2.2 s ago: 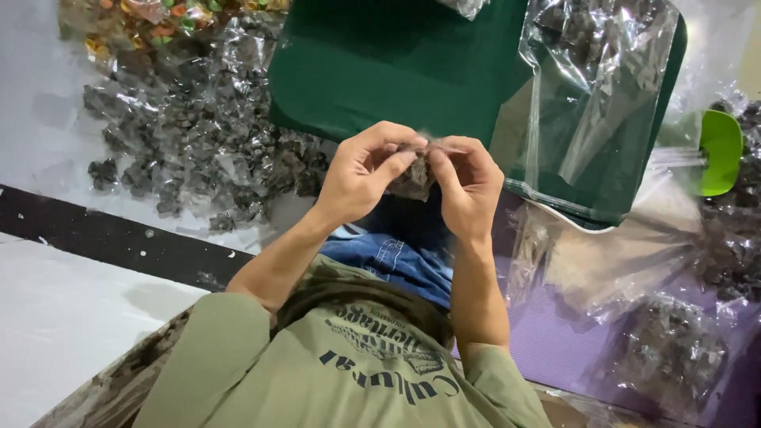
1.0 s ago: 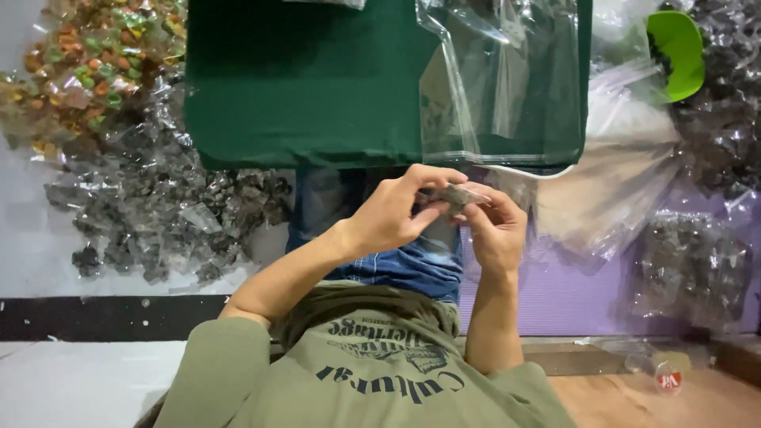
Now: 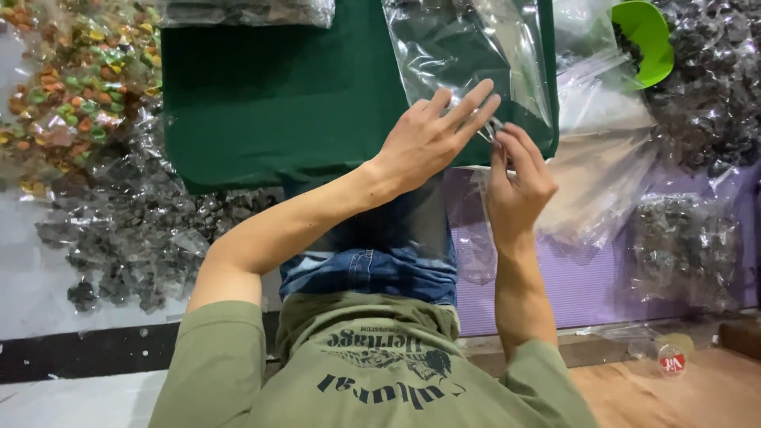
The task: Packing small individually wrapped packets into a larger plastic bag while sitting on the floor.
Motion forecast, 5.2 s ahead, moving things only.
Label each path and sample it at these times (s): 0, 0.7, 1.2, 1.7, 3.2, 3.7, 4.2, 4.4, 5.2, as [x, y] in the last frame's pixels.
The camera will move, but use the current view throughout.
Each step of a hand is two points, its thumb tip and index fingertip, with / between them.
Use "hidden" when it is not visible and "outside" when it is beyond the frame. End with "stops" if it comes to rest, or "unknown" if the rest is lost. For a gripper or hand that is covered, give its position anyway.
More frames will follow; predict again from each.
small clear packet of dark pieces: [496, 134] [516, 129] hidden hidden hidden hidden hidden hidden hidden
large clear plastic bag of dark packets: [473, 62] [473, 67] [476, 58] [474, 53] [474, 59] [455, 99] [445, 104] [445, 125] [443, 123]
left hand: [456, 121]/[492, 93] [456, 115]/[499, 81] [463, 107]/[512, 68] [460, 107]/[516, 63] [449, 119]/[490, 100] [393, 197]/[426, 184] [378, 186]/[405, 170] [392, 205]/[407, 186] [385, 153]/[395, 139]
right hand: [497, 150]/[501, 135] [518, 146]/[523, 140] [476, 82]/[486, 63] [473, 73]/[477, 51] [463, 135]/[469, 86] [514, 195]/[535, 145] [494, 187]/[485, 179] [490, 214]/[498, 187] [507, 170]/[491, 156]

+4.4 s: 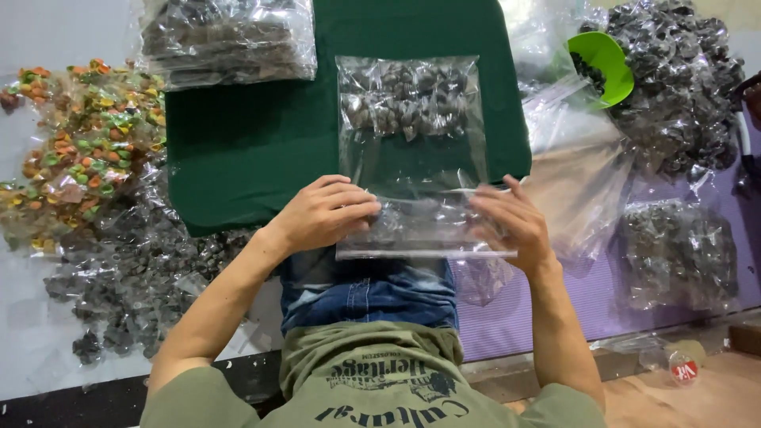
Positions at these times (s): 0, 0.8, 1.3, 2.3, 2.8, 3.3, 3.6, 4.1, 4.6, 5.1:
large clear plastic bag of dark packets: [411, 145] [413, 144] [415, 105] [417, 94] [419, 97] [420, 94] [404, 120] stops
left hand: [371, 223]/[383, 204] [363, 176]/[371, 163] [353, 103]/[365, 139] [363, 84]/[335, 58] [358, 82]/[333, 47] [346, 99]/[351, 95] [350, 156]/[358, 145] [355, 168]/[356, 159] [349, 131]/[348, 134] [359, 143]/[363, 139]
right hand: [467, 225]/[471, 198] [481, 182]/[464, 171] [471, 141]/[470, 136] [478, 98]/[505, 74] [480, 94]/[496, 67] [494, 102]/[494, 90] [477, 137]/[469, 126] [475, 166]/[460, 161] [475, 130]/[474, 149] [470, 141]/[480, 147]

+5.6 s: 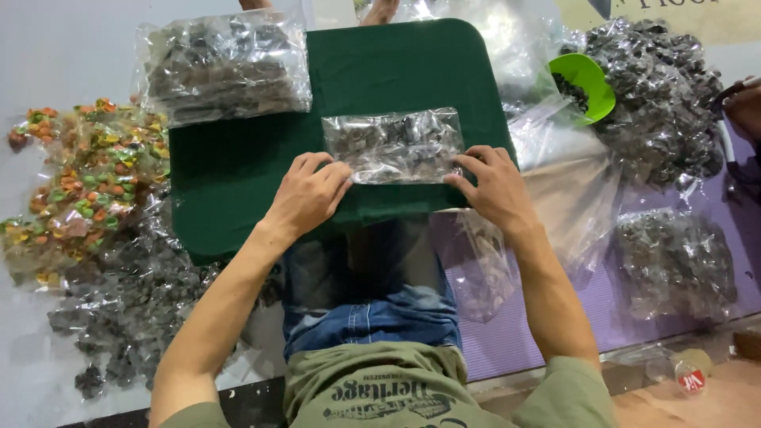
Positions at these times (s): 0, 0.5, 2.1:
large clear plastic bag of dark packets: [394, 146] [400, 148] [204, 71]
left hand: [350, 180]/[349, 170] [328, 140]/[332, 133] [148, 10]/[151, 30]
right hand: [447, 174]/[454, 159] [470, 141]/[469, 147] [185, 24]/[179, 2]

